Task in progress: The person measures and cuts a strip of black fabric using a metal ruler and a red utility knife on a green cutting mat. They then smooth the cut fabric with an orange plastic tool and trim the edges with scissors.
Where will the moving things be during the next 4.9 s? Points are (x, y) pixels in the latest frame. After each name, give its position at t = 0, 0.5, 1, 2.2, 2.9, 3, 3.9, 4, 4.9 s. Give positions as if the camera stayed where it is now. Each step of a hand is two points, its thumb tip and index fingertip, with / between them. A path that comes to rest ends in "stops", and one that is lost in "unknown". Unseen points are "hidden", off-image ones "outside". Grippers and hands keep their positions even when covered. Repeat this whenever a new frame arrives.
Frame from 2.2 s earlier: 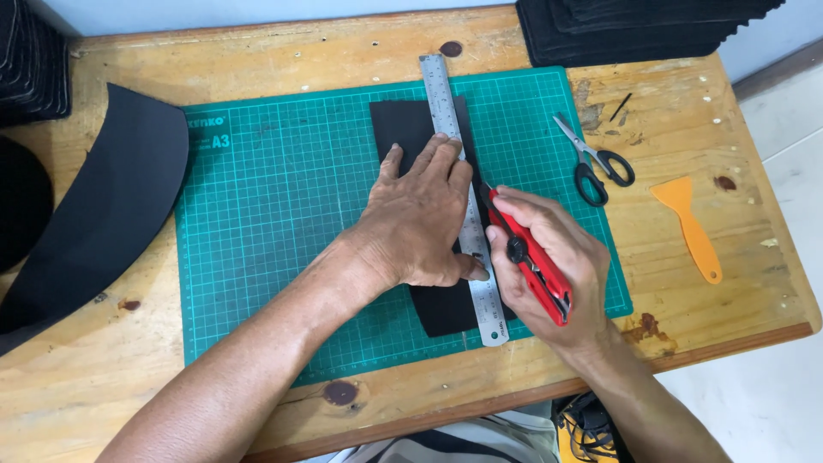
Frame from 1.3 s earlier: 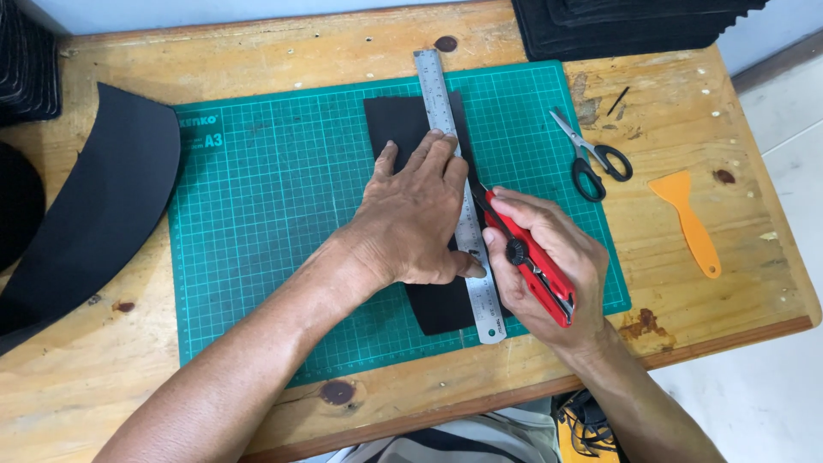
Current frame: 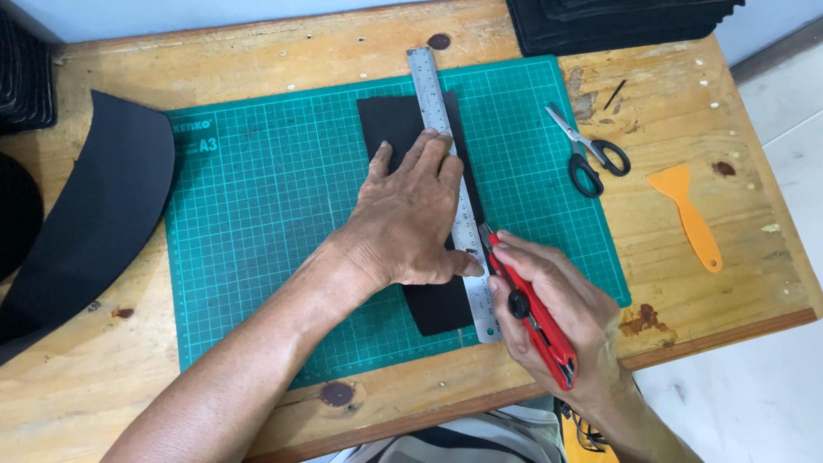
red utility knife: (530, 313) (544, 317) (542, 312) (552, 390) (674, 367) (652, 290) (574, 242) stops
metal ruler: (458, 195) (459, 194) (459, 194) (457, 194) (457, 195) (458, 197) (459, 200) (455, 198) (486, 174)
left hand: (477, 276)/(453, 174) (476, 275)/(453, 177) (478, 275)/(454, 173) (475, 274)/(452, 176) (475, 275)/(453, 174) (477, 274)/(453, 174) (473, 273)/(452, 176) (471, 219)/(441, 145) (369, 143)/(363, 109)
right hand: (495, 272)/(494, 250) (500, 277)/(503, 252) (500, 273)/(504, 249) (509, 335)/(508, 312) (601, 318)/(614, 290) (623, 256)/(612, 234) (482, 282)/(487, 247) (479, 235)/(490, 194) (474, 146)/(466, 106)

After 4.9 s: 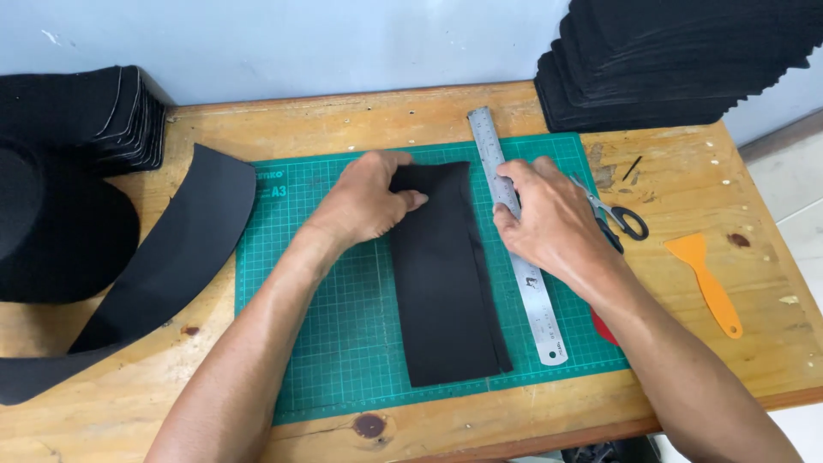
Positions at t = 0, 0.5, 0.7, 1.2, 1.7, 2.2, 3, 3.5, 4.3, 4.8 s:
red utility knife: (602, 302) (602, 302) (602, 302) (602, 302) (602, 302) (575, 255) (548, 209) stops
metal ruler: (516, 231) (510, 208) (520, 180) (492, 158) (506, 157) stops
rectangular black fabric piece: (445, 271) (440, 284) (444, 286) (440, 284) (443, 306) (441, 309) (438, 310) (429, 314) (435, 299) (426, 274)
long thin black fabric offcut: (484, 273) (481, 282) (482, 280) (479, 281) (485, 307) (479, 309) (479, 309) (473, 315) (480, 302) (466, 285)
left hand: (414, 199)/(410, 170) (413, 212)/(417, 191) (415, 216)/(417, 190) (416, 220)/(425, 201) (462, 217)/(463, 203) (454, 208)/(452, 213) (450, 207)/(455, 205) (453, 209)/(464, 211) (450, 200)/(444, 157) (477, 202)/(464, 184)
right hand: (506, 207)/(499, 173) (500, 189)/(506, 161) (494, 154)/(493, 134) (489, 145)/(478, 138) (464, 217)/(463, 222) (528, 244)/(553, 230) (544, 223)/(552, 210) (463, 219)/(466, 219) (466, 227)/(469, 222) (460, 215)/(470, 223)

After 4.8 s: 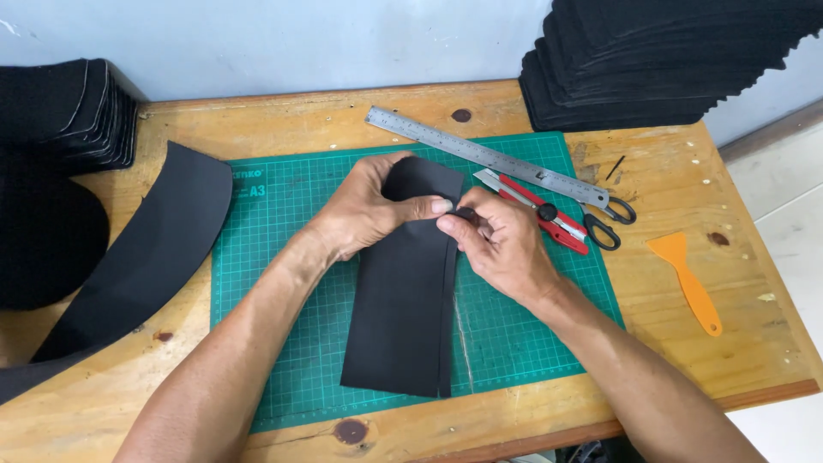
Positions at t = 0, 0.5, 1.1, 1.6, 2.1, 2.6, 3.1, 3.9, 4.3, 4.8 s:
rectangular black fabric piece: (406, 278) (406, 283) (427, 278) (408, 282) (428, 287) (415, 259) (424, 214) (424, 232) (415, 204) (422, 181)
long thin black fabric offcut: (449, 288) (451, 293) (467, 288) (451, 287) (470, 285) (459, 264) (472, 233) (480, 236) (472, 251) (458, 227)
left hand: (458, 205)/(445, 186) (444, 198)/(432, 193) (448, 191)/(437, 188) (457, 217)/(442, 193) (458, 211)/(439, 198) (446, 187)/(426, 161) (462, 209)/(446, 183) (466, 210)/(450, 193) (444, 171)/(429, 166) (450, 180)/(430, 159)
right hand: (442, 218)/(452, 225) (443, 214)/(459, 231) (453, 215)/(459, 223) (441, 226)/(463, 233) (446, 223)/(468, 243) (445, 230)/(461, 211) (466, 207)/(476, 221) (453, 220)/(460, 224) (446, 231)/(467, 238) (452, 227)/(450, 235)

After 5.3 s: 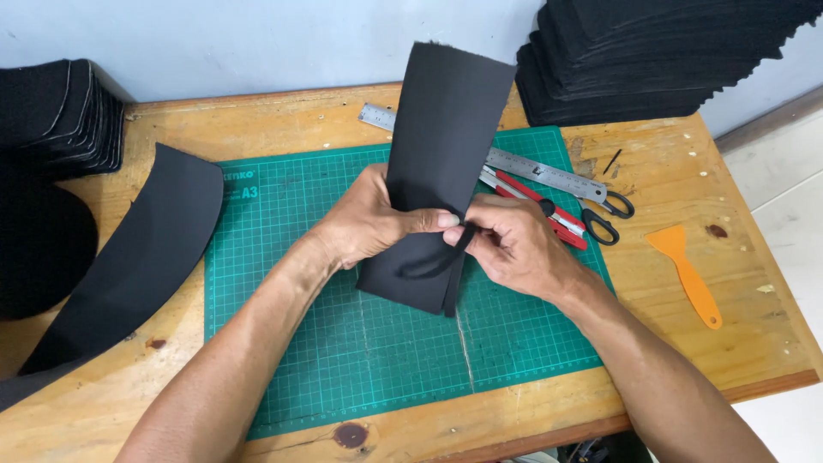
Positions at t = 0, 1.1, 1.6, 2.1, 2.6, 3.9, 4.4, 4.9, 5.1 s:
rectangular black fabric piece: (435, 177) (439, 132) (454, 157) (440, 112) (375, 85) (389, 121) (390, 162) (398, 183) (402, 180)
long thin black fabric offcut: (463, 239) (486, 238) (477, 259) (505, 293) (484, 305) hidden hidden hidden hidden
left hand: (458, 222)/(450, 196) (461, 209)/(447, 172) (464, 221)/(458, 200) (467, 191)/(452, 175) (417, 149)/(400, 136) (400, 153)/(396, 137) (408, 202)/(360, 141) (402, 194)/(377, 148) (394, 194)/(375, 154)
right hand: (449, 227)/(463, 244) (463, 215)/(474, 241) (448, 237)/(443, 237) (458, 242)/(471, 248) (484, 281)/(509, 286) unknown

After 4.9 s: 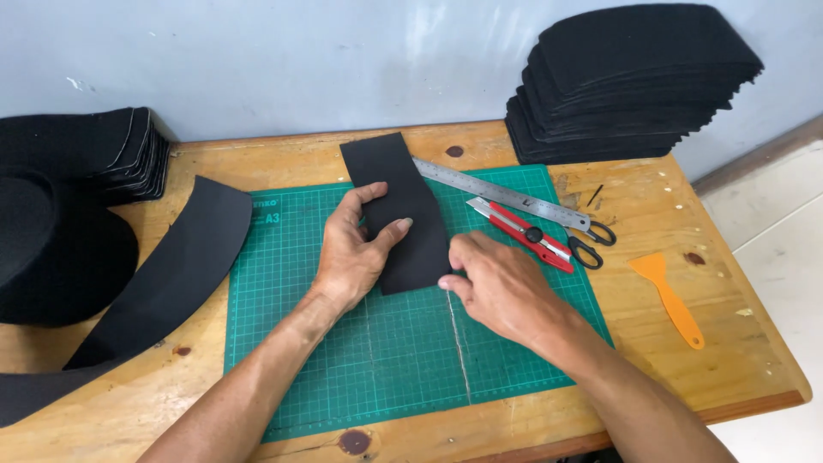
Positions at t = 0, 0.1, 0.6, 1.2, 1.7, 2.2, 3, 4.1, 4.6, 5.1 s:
rectangular black fabric piece: (403, 212) (406, 210) (411, 204) (414, 198) (434, 196) (385, 228) (408, 292) (405, 316) (404, 309) (408, 310)
orange plastic scraper: (667, 296) (667, 296) (667, 296) (667, 296) hidden hidden (653, 297) (433, 287) (409, 244) (398, 206)
left hand: (406, 222)/(384, 183) (399, 222)/(382, 188) (393, 212)/(390, 179) (405, 211)/(404, 216) (403, 208)/(376, 248) (353, 176)/(353, 204) (414, 272)/(383, 238) (429, 362)/(386, 294) (432, 358)/(387, 293) (416, 359)/(388, 292)
right hand: (447, 279)/(456, 268) (475, 256)/(471, 250) (622, 211)/(595, 194) (747, 305)/(772, 310) (568, 253)/(563, 253) (600, 210)/(581, 212) (668, 316)/(654, 290) (453, 315)/(432, 280) (415, 269)/(407, 240) (409, 217)/(400, 201)

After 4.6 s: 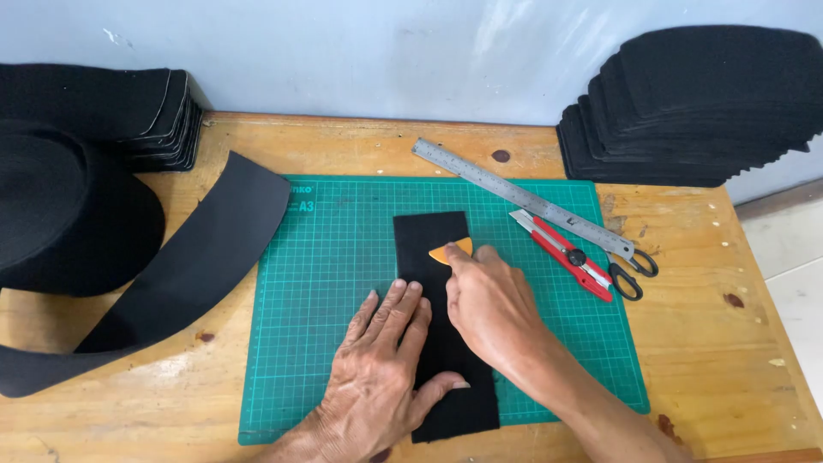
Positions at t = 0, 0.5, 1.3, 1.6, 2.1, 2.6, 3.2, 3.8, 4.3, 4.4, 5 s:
orange plastic scraper: (457, 257) (449, 215) (446, 308) (428, 237) (423, 246) (412, 287) (428, 256) (414, 207) (452, 297) (451, 254) (472, 305)
left hand: (469, 379)/(427, 304) (451, 376)/(429, 303) (448, 406)/(418, 340) (446, 402)/(417, 339) (447, 406)/(413, 348) (446, 403)/(411, 349) (445, 408)/(417, 347) (446, 406)/(422, 352) stops
right hand: (454, 279)/(446, 246) (452, 224)/(442, 204) (451, 330)/(438, 291) (431, 252)/(421, 229) (433, 258)/(422, 241) (423, 303)/(412, 271) (444, 263)/(429, 245) (435, 217)/(423, 208) (463, 316)/(451, 275) (461, 264)/(449, 237) (484, 320)/(469, 280)

